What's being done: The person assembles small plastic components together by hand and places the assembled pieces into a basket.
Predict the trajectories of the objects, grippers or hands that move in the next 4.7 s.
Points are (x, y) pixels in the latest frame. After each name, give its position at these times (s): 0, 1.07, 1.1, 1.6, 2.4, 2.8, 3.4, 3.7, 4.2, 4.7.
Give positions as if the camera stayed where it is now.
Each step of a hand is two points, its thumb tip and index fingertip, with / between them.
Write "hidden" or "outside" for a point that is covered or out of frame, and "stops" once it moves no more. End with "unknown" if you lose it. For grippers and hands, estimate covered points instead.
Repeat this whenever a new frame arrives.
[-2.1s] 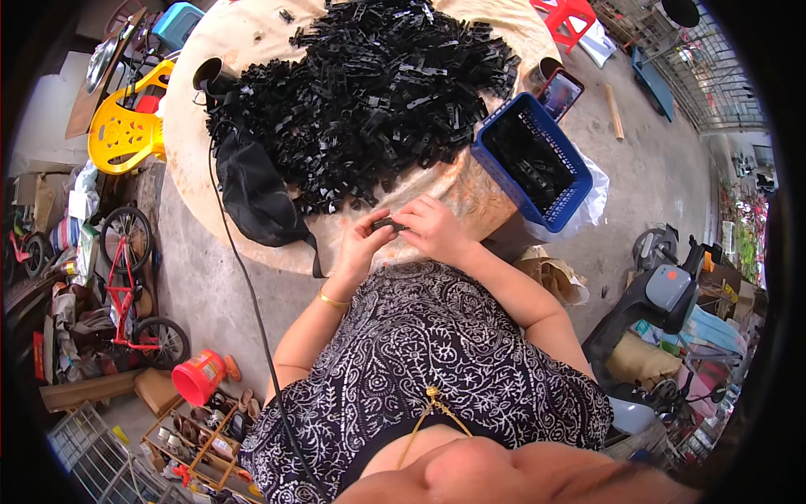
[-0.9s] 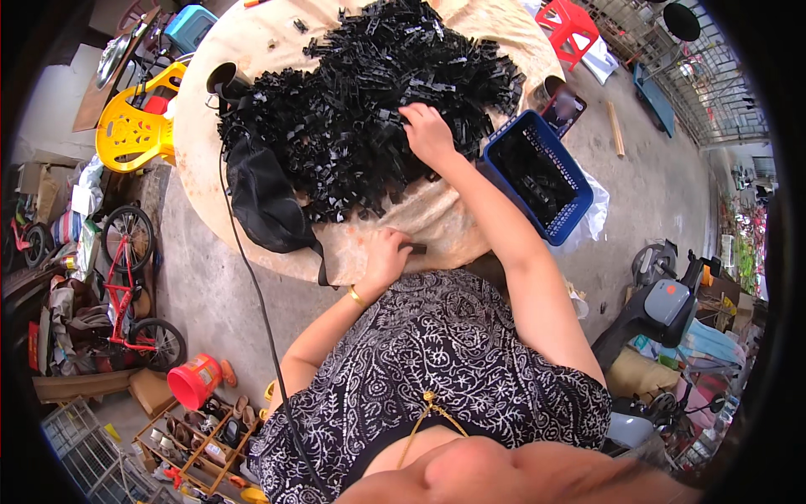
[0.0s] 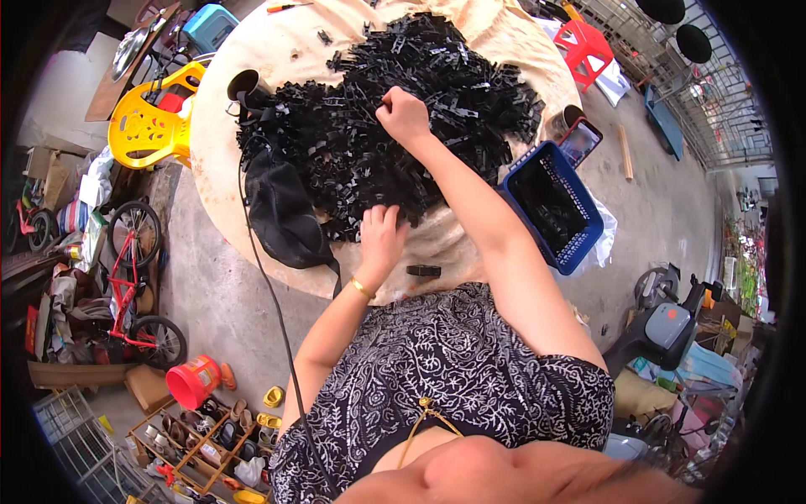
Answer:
black plastic clip: (387, 105) (436, 243) (436, 245) (429, 262) (425, 256) (420, 256) stops
left hand: (403, 227)/(396, 208) (408, 255)/(410, 238) (406, 255)/(409, 239) (408, 250)/(401, 240) (409, 261)/(413, 250) (408, 262)/(409, 249) (408, 264)/(408, 254) stops
right hand: (384, 107)/(387, 104) (443, 252)/(443, 240) (442, 253)/(443, 241) (436, 269)/(434, 258) (439, 264)/(436, 253) (433, 261)/(429, 251) (434, 264)/(432, 256) (434, 265)/(432, 256) (423, 269)/(425, 256) (428, 155)/(424, 140)

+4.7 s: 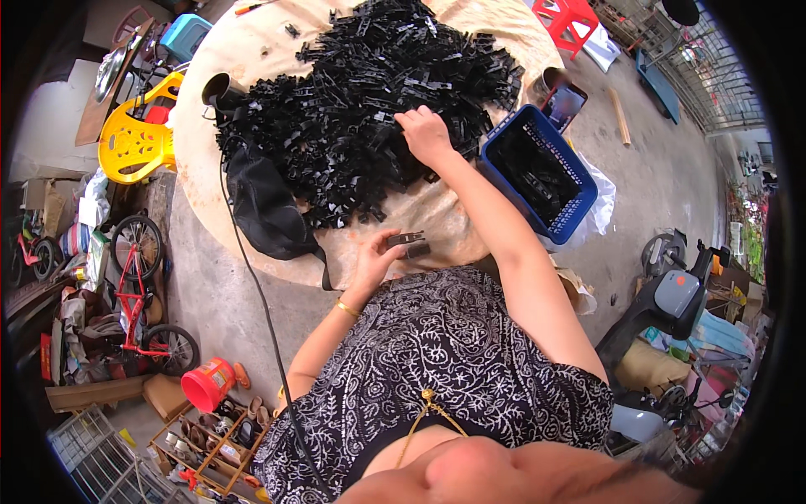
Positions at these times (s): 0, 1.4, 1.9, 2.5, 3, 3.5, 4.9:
left hand: (401, 247)/(396, 233) (394, 233)/(395, 218) (390, 235)/(391, 218) (394, 241)/(393, 219) (400, 242)/(401, 233) (395, 211)/(393, 198) (362, 180)/(371, 170)
right hand: (404, 132)/(399, 118) (418, 234)/(418, 219) (414, 232)/(412, 215) (412, 241)/(403, 231) (406, 133)/(404, 125) (401, 80)/(398, 76) (430, 233)/(429, 222)

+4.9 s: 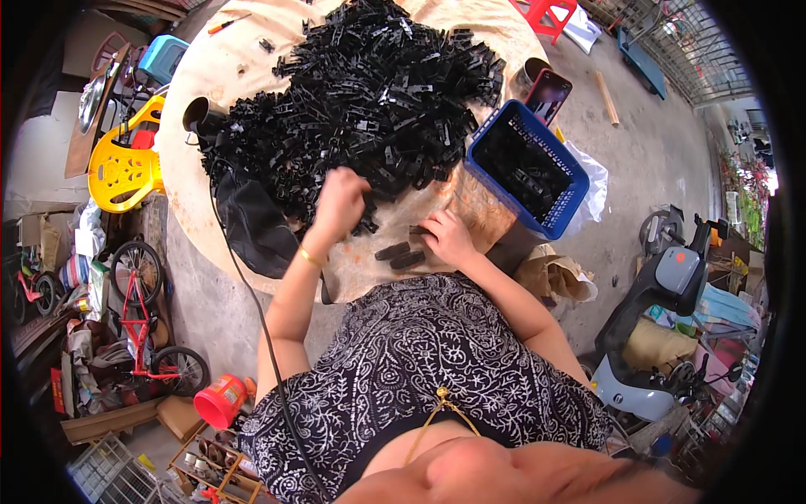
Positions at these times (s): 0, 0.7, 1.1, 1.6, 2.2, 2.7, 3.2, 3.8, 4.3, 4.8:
black plastic clip: (418, 231) (412, 229) (402, 231) (396, 229) (401, 226) (393, 243) (390, 246) (400, 238) (398, 237) (390, 223)
left hand: (352, 191)/(360, 181) (390, 237)/(397, 221) (388, 237)/(392, 223) (388, 236)/(390, 224) (392, 237)/(390, 223) (392, 253)/(392, 237) (388, 254)/(389, 240) (385, 244)/(389, 234) (384, 244)/(387, 233) (371, 228)/(377, 218)
right hand: (425, 237)/(422, 226) (422, 235)/(417, 224) (416, 237)/(409, 227) (411, 232)/(407, 226) (413, 230)/(408, 212) (415, 178)/(403, 167) (400, 110)/(401, 101) (418, 134)/(411, 122) (398, 148)/(399, 130) (402, 187)/(396, 179)

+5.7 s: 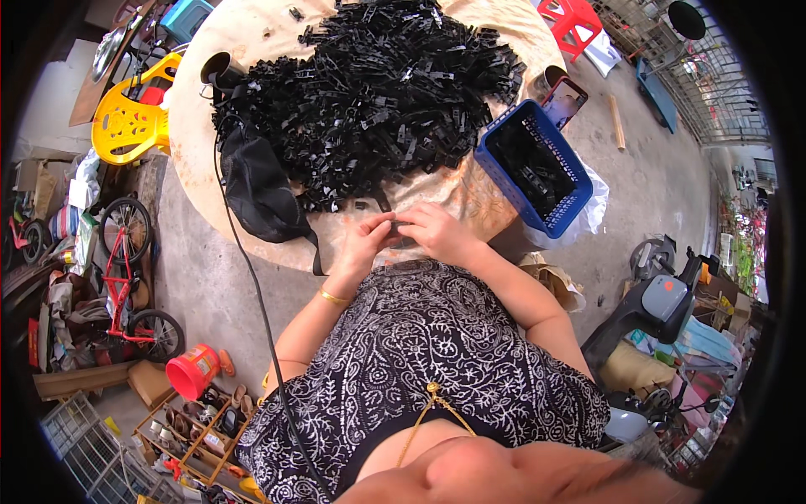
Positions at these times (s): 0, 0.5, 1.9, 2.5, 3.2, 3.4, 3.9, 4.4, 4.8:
black plastic clip: (394, 226) (392, 228) (409, 233) stops
black plastic clip: hidden hidden (415, 214) (418, 217) (416, 216) (410, 221) (413, 212) (399, 210) (396, 212)
left hand: (387, 222)/(393, 212) (390, 234)/(390, 211) (364, 178)/(359, 173) (362, 178)/(365, 170) (379, 208)/(376, 197) (384, 225)/(387, 204) (387, 211)/(394, 200) (386, 216)/(385, 204) (387, 216)/(389, 204)
right hand: (410, 234)/(404, 228) (409, 239)/(402, 227) (423, 218)/(416, 204) (426, 221)/(424, 212) (422, 223)/(422, 211) (419, 229)/(417, 217) (422, 220)/(419, 209) (411, 216)/(408, 205) (413, 216)/(409, 210)

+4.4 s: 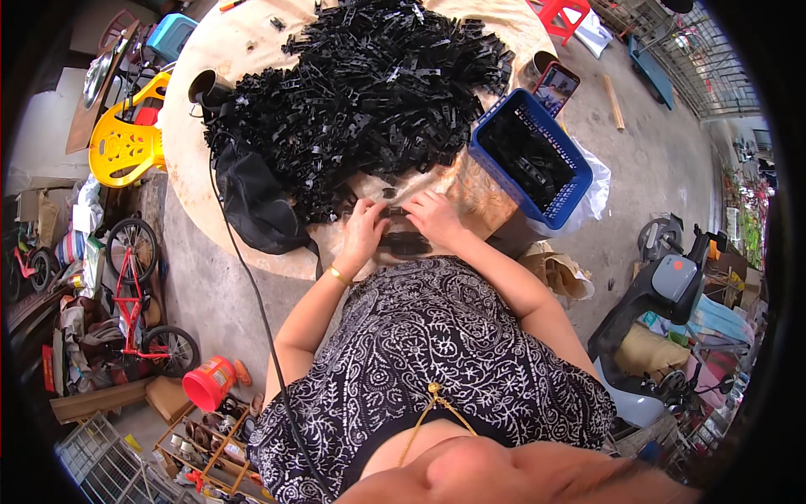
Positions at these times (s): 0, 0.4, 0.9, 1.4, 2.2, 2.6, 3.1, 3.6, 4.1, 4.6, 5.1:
black plastic clip: (397, 212) (394, 214) (393, 215) (401, 216) (402, 215) (399, 216) (402, 215) (401, 216) (389, 215) (364, 226) (365, 231)
left hand: (384, 218)/(383, 207) (385, 219)/(386, 206) (388, 222)/(389, 209) (394, 223)/(395, 211) (393, 221)/(395, 209) (393, 222)/(394, 210) (394, 222)/(396, 211) (397, 224)/(397, 214) (380, 224)/(381, 212) (362, 240)/(357, 228) (364, 238)/(359, 227)
right hand: (410, 217)/(405, 207) (411, 217)/(406, 211) (407, 218)/(406, 215) (417, 218)/(413, 213) (417, 219)/(412, 211) (414, 219)/(408, 210) (419, 219)/(412, 211) (417, 221)/(410, 211) (405, 218)/(398, 209) (380, 218)/(371, 211) (380, 230)/(371, 222)

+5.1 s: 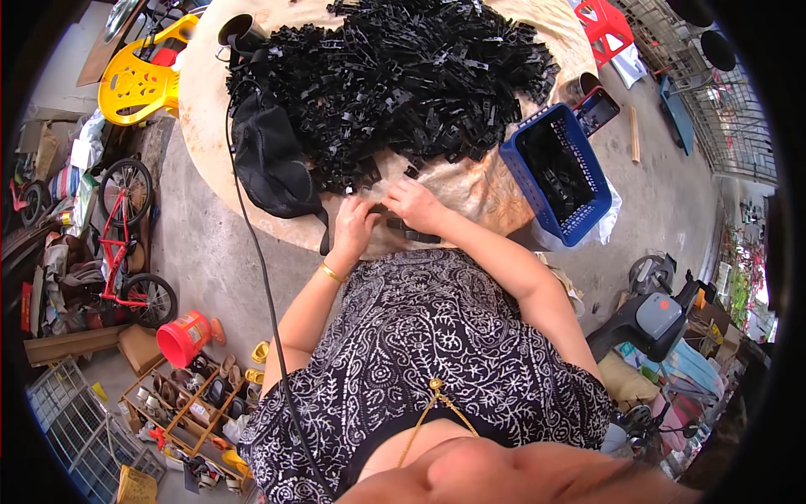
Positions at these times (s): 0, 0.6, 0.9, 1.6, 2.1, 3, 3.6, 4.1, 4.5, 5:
black plastic clip: (378, 208) (378, 205) (371, 199) (390, 205) (390, 205) (392, 220) stops
black plastic clip: hidden hidden hidden hidden hidden (416, 180) (418, 199) (425, 199) (413, 196) (404, 194)
small black plastic insert: hidden hidden hidden hidden (367, 184) (367, 184) (390, 177) (392, 185) (393, 191) (394, 192)
left hand: (375, 215)/(372, 203) (377, 215)/(370, 204) (371, 205)/(365, 194) (390, 210)/(386, 187) (390, 206)/(390, 195) (360, 179)/(361, 165) (395, 184)/(391, 171) (394, 199)/(403, 185) (390, 199)/(393, 184) (390, 198)/(393, 184)
right hand: (394, 210)/(385, 201) (370, 171)/(371, 159) (389, 172)/(382, 158) (408, 207)/(408, 198) (424, 139)/(425, 138) (404, 189)/(407, 175) (427, 209)/(427, 197) (437, 207)/(434, 194) (426, 206)/(424, 194) (419, 201)/(416, 192)

